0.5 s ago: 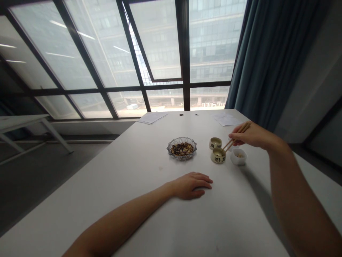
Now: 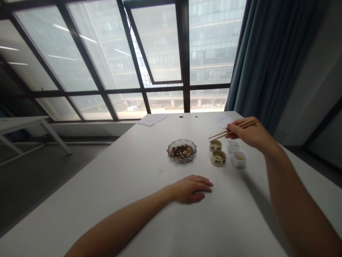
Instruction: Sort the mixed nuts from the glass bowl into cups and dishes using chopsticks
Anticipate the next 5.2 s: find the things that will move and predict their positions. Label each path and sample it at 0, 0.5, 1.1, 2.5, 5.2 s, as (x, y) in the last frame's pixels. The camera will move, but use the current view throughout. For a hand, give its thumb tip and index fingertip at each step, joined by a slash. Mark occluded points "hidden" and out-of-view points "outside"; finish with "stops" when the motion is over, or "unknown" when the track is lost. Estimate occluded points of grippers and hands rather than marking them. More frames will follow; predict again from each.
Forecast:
pair of wooden chopsticks: (234, 130) (201, 143) (193, 148) (243, 133) (201, 141)
right hand: (224, 126)/(226, 130) (196, 139)/(197, 144) (191, 145)/(190, 150) (236, 126)/(236, 131) (197, 137)/(199, 145)

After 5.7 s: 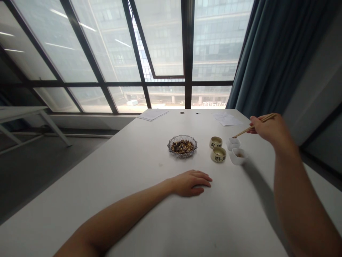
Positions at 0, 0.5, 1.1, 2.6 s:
pair of wooden chopsticks: (255, 126) (244, 125) (231, 123) (200, 143)

